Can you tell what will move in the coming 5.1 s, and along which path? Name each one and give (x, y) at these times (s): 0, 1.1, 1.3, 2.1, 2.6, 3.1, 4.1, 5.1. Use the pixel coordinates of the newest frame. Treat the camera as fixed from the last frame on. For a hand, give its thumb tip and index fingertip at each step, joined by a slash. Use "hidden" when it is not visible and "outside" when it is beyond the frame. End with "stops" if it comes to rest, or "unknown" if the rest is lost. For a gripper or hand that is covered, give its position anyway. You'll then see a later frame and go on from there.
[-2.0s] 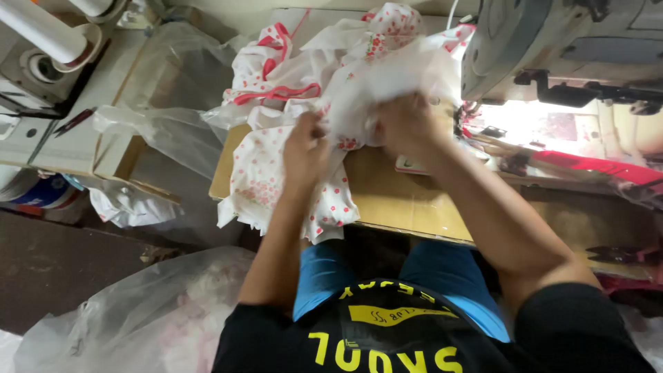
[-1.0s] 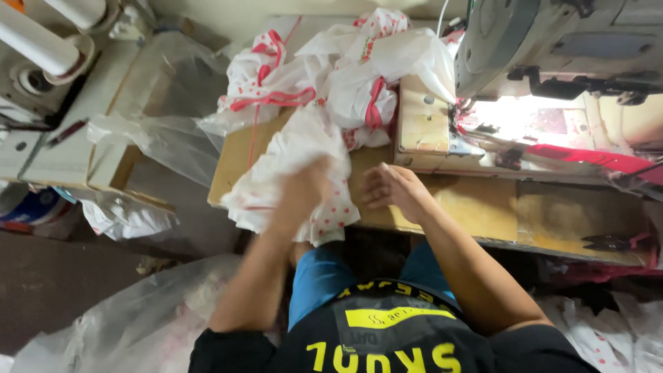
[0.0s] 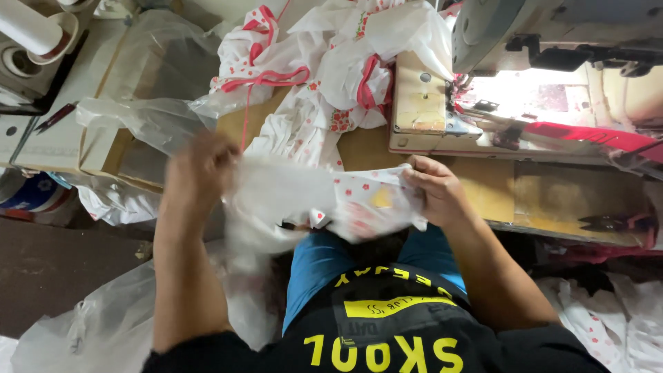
white floral garment with pink trim: (321, 202) (370, 153) (388, 155) (398, 155) (426, 119) (433, 150) (419, 157) (411, 130)
left hand: (231, 163)/(237, 153) (429, 88)/(438, 83) (423, 115)/(432, 113) (444, 129)/(441, 108) (412, 97)/(408, 61) (403, 201)/(411, 206) (401, 133)/(406, 136) (367, 143)/(387, 128)
right hand: (403, 173)/(411, 178) (420, 173)/(422, 177) (438, 178)/(439, 185) (445, 190)/(442, 195) (448, 170)/(445, 179) (461, 216)/(446, 190) (452, 149)/(448, 158) (453, 183)/(455, 184)

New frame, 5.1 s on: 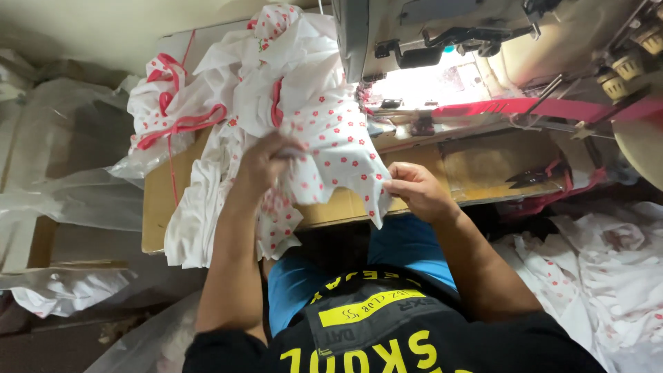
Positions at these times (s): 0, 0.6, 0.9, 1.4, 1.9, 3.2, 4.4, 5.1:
white floral garment with pink trim: (331, 145) (331, 113) (323, 81) (306, 57) (357, 191) (321, 151) (347, 148) (353, 158)
left hand: (294, 168)/(307, 150) (343, 137)/(341, 112) (330, 90)/(341, 70) (296, 73)/(290, 60) (357, 172)/(356, 136) (318, 147)/(334, 132) (342, 129)/(338, 101) (338, 201)/(338, 211)
right hand: (386, 184)/(387, 184) (391, 185)/(396, 155) (371, 146)/(367, 126) (369, 157)/(367, 131) (378, 212)/(376, 211) (362, 191)/(361, 192) (381, 186)/(376, 183) (372, 180)/(378, 174)

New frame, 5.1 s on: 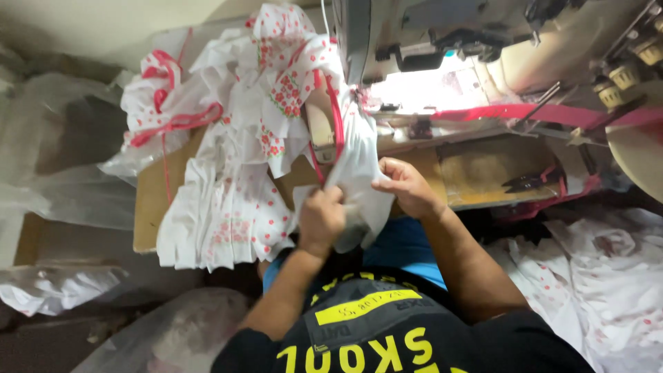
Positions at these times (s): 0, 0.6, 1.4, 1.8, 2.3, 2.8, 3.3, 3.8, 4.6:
white floral garment with pink trim: (352, 161) (344, 153) (307, 103) (309, 89) stops
white floral garment with pink trim: hidden hidden (226, 203) (213, 179) (178, 210) (271, 222) (270, 210) (322, 187) (344, 181)
left hand: (336, 204)/(335, 214) (322, 182)/(329, 181) (233, 164)/(229, 146) (158, 159)/(156, 148) (68, 224)/(52, 213) (162, 187)/(169, 171) (229, 205)/(230, 204) (336, 134)/(347, 120) (372, 141)/(368, 109)
right hand: (371, 183)/(377, 178) (384, 172)/(377, 154) (291, 190)/(280, 168) (255, 147)/(253, 135) (217, 140)/(210, 132) (314, 207)/(309, 201) (323, 224)/(324, 222) (360, 183)/(353, 170) (396, 191)/(395, 198)

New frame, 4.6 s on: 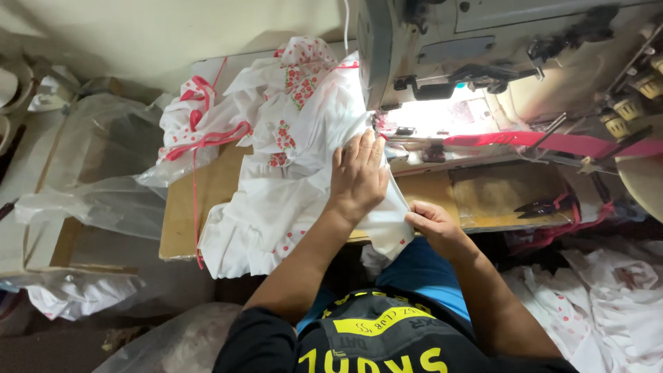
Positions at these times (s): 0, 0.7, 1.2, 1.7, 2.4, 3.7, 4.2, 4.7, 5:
white floral garment with pink trim: (357, 202) (359, 156) (367, 154) (385, 194) (357, 182) (335, 90) (385, 211) (285, 205) (302, 191)
left hand: (385, 166)/(382, 137) (318, 144)/(316, 127) (371, 220)/(382, 221) (358, 226)/(363, 228) (342, 172)/(340, 166) (319, 104)/(322, 101) (349, 222)/(344, 213) (331, 240)/(330, 237) (320, 225)/(312, 212)
right hand: (407, 214)/(406, 221) (395, 201)/(394, 209) (393, 199)/(375, 169) (506, 189)/(505, 189) (398, 189)/(394, 197) (391, 170)/(385, 157) (433, 216)/(434, 216) (305, 181)/(294, 161) (336, 240)/(339, 222)

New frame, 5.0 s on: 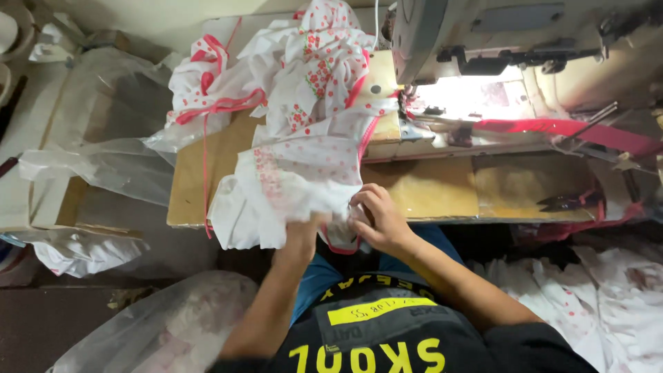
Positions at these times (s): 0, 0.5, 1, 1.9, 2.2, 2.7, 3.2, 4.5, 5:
white floral garment with pink trim: (316, 171) (365, 150) (377, 168) (376, 155) (385, 157) (394, 158) (382, 169) (338, 99) (337, 93)
white floral garment piece: hidden hidden hidden hidden hidden hidden hidden (222, 192) (238, 176)
left hand: (333, 208)/(324, 193) (393, 159)/(407, 131) (395, 155)/(397, 125) (398, 177)/(395, 138) (373, 108)/(371, 88) (397, 191)/(407, 172) (351, 204)/(357, 205) (254, 192)/(258, 178) (214, 133)/(221, 126)
right hand: (348, 223)/(352, 205) (388, 167)/(392, 132) (417, 180)/(411, 178) (430, 195)/(429, 197) (411, 192)/(408, 196) (405, 183)/(411, 185) (410, 187)/(420, 171) (316, 105)/(294, 79) (301, 150)/(290, 135)

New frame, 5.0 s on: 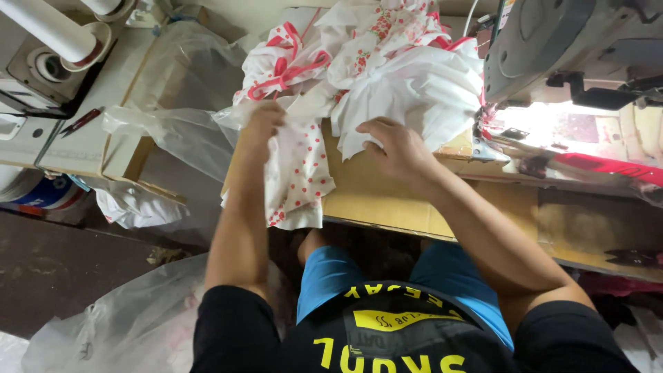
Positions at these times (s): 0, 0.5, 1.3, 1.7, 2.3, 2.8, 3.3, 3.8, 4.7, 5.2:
white floral garment piece: (290, 161) (275, 238) (360, 207) (360, 197) (401, 168) (387, 192) (416, 192) (425, 192) (453, 154) (449, 193)
left hand: (277, 114)/(284, 109) (202, 181)/(184, 162) (353, 237)/(345, 209) (329, 213)/(329, 205) (393, 111)/(385, 118) (355, 85)/(364, 74) (454, 132)/(458, 131) (482, 156)/(488, 127) (441, 96)/(436, 65) (399, 212)/(408, 215)
right hand: (366, 145)/(358, 129) (355, 191)/(341, 162) (415, 196)/(408, 185) (422, 187)/(416, 174) (461, 217)/(457, 204) (428, 228)/(409, 198) (462, 215)/(459, 220) (489, 236)/(485, 245) (466, 183)/(480, 203) (500, 245)/(497, 233)

